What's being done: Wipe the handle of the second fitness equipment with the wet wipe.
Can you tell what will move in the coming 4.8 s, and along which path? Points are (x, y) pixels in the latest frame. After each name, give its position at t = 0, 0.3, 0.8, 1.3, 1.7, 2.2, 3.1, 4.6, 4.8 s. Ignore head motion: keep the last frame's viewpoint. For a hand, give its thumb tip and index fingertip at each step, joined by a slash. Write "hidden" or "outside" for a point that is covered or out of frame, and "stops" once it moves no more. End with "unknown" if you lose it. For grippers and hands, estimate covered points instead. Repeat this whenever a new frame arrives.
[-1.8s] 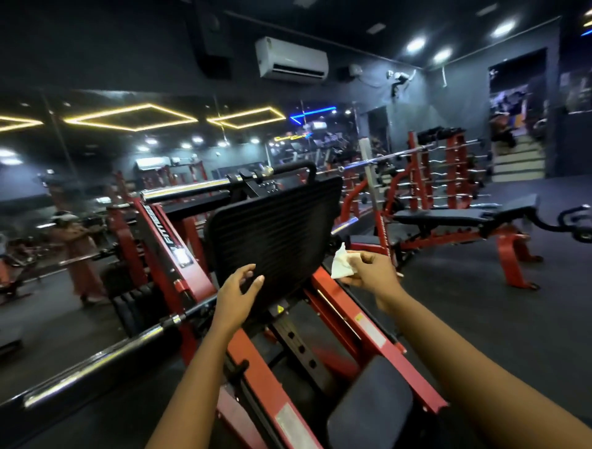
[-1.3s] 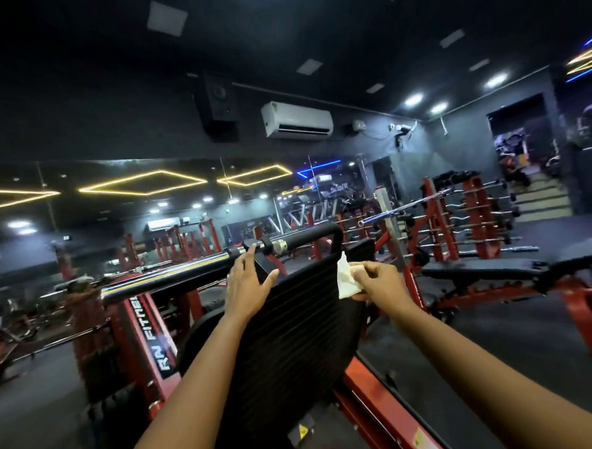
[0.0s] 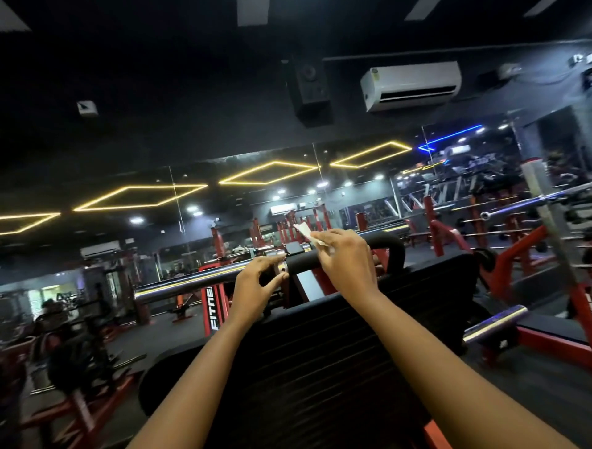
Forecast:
white wet wipe: (309, 235) (286, 254) (281, 250) (331, 243) (371, 237) (304, 280) (374, 243) (376, 227) (351, 236)
left hand: (287, 275)/(284, 254) (285, 277)/(278, 258) (287, 277)/(283, 257) (287, 278)/(286, 258) (293, 269)/(293, 245) (288, 277)/(292, 255) (329, 261)/(332, 228) (342, 260)/(348, 228) (340, 258)/(350, 228)
right hand: (318, 242)/(313, 229) (306, 282)/(291, 262) (302, 266)/(292, 260) (298, 253)/(284, 246) (374, 258)/(378, 242) (303, 288)/(315, 276) (373, 254)/(381, 235) (387, 245)/(382, 227) (376, 255)/(360, 236)

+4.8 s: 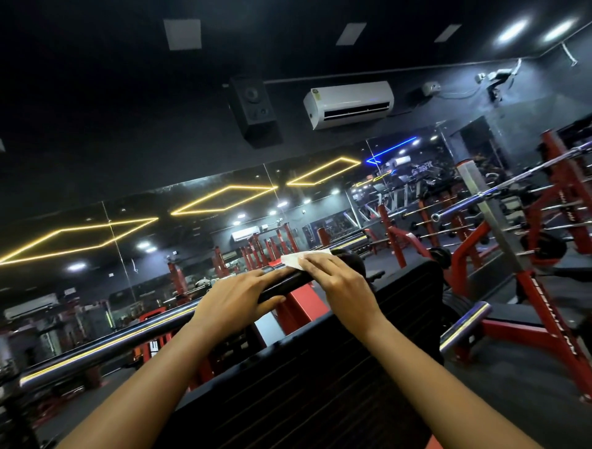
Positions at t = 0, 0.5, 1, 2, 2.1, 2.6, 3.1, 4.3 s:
white wet wipe: (301, 259) (365, 265) (367, 265) (327, 281) (335, 277) (320, 247) (344, 242) (331, 272)
left hand: (289, 290)/(296, 250) (312, 276)/(321, 242) (313, 276)/(321, 242) (311, 276)/(322, 245) (311, 276)/(323, 244) (322, 271)/(332, 241) (322, 274)/(334, 243) (319, 275)/(331, 246)
right hand: (333, 278)/(311, 257) (374, 278)/(368, 265) (374, 276)/(371, 264) (324, 292)/(329, 280) (338, 289)/(341, 272) (345, 249)/(331, 245) (360, 247)/(347, 235) (335, 288)/(337, 274)

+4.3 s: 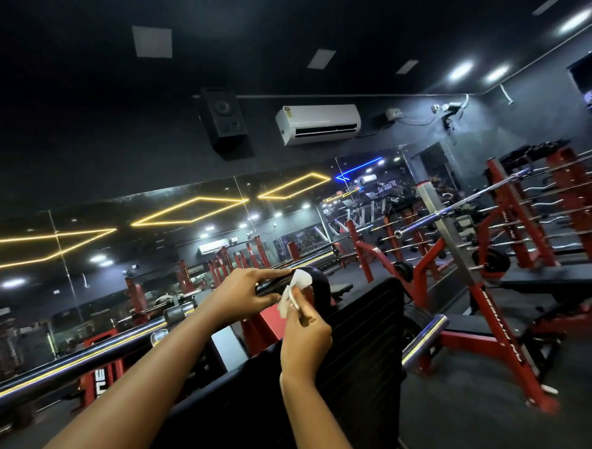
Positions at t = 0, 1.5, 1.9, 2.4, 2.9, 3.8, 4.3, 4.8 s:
white wet wipe: (294, 291) (279, 353) outside hidden hidden hidden hidden hidden
left hand: (282, 293)/(295, 264) (257, 370)/(267, 329) outside unknown
right hand: (297, 307)/(300, 292) (289, 371)/(282, 344) outside unknown

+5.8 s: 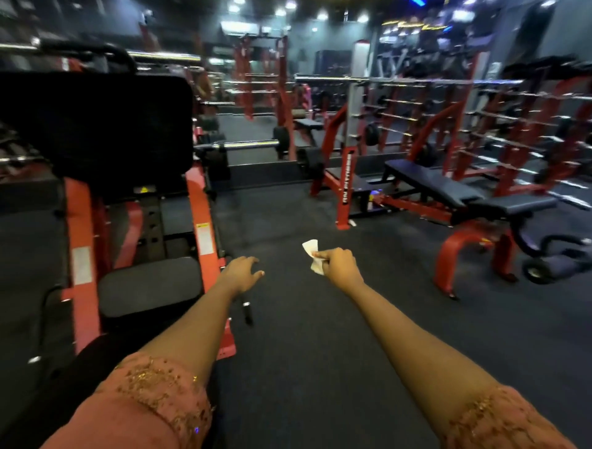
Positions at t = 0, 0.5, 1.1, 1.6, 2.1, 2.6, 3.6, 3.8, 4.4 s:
white wet wipe: (314, 256) (279, 205) (256, 211) (251, 249) (230, 249) (242, 261) (243, 272) (245, 277) (248, 294)
left hand: (262, 272)/(254, 261) (253, 216)/(245, 213) (241, 225)/(237, 227) (238, 261)/(234, 265) (238, 260)/(236, 261) (236, 258)/(235, 263) (239, 265)/(235, 265) (240, 271)/(236, 272) (244, 277)/(238, 284)
right hand: (329, 264)/(314, 255) (288, 206)/(277, 203) (262, 210)/(255, 211) (255, 248)/(251, 247) (237, 251)/(231, 249) (244, 262)/(241, 259) (246, 275)/(243, 272) (248, 278)/(244, 276) (251, 294)/(247, 293)

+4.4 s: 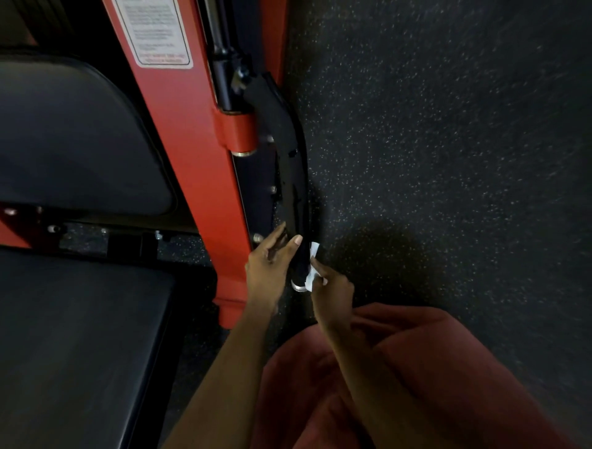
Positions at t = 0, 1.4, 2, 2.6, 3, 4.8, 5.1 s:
white wet wipe: (313, 266) (277, 195) (261, 137) (264, 179) (280, 253) hidden hidden
left hand: (309, 235)/(289, 223) (293, 234)/(289, 220) (295, 233)/(288, 219) (293, 241)/(288, 225) (290, 264)/(295, 255) (301, 264)/(288, 243) (301, 265)/(286, 244)
right hand: (320, 273)/(311, 254) (299, 211)/(286, 192) (290, 156)/(277, 143) (277, 192)/(269, 181) (294, 267)/(279, 251) unknown

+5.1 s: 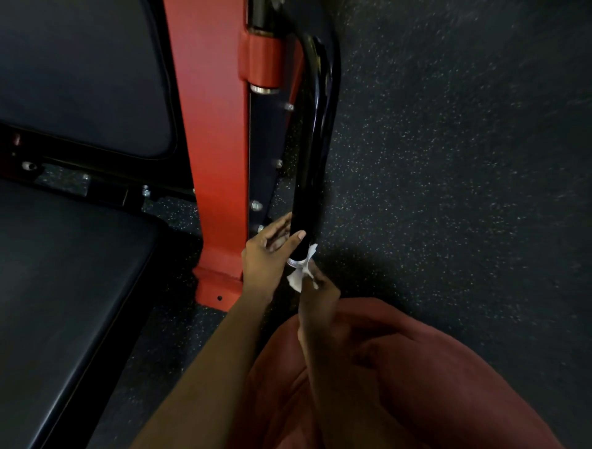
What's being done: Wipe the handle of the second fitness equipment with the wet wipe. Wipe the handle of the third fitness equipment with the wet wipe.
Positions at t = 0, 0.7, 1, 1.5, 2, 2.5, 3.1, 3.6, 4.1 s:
white wet wipe: hidden (338, 196) (328, 182) (328, 182) (313, 251) (309, 277) (498, 363) hidden hidden
left hand: (302, 234)/(290, 211) (305, 233)/(293, 212) (305, 230)/(291, 216) (303, 231)/(291, 213) (301, 232)/(289, 217) (303, 233)/(291, 218) (382, 355)/(319, 241) unknown

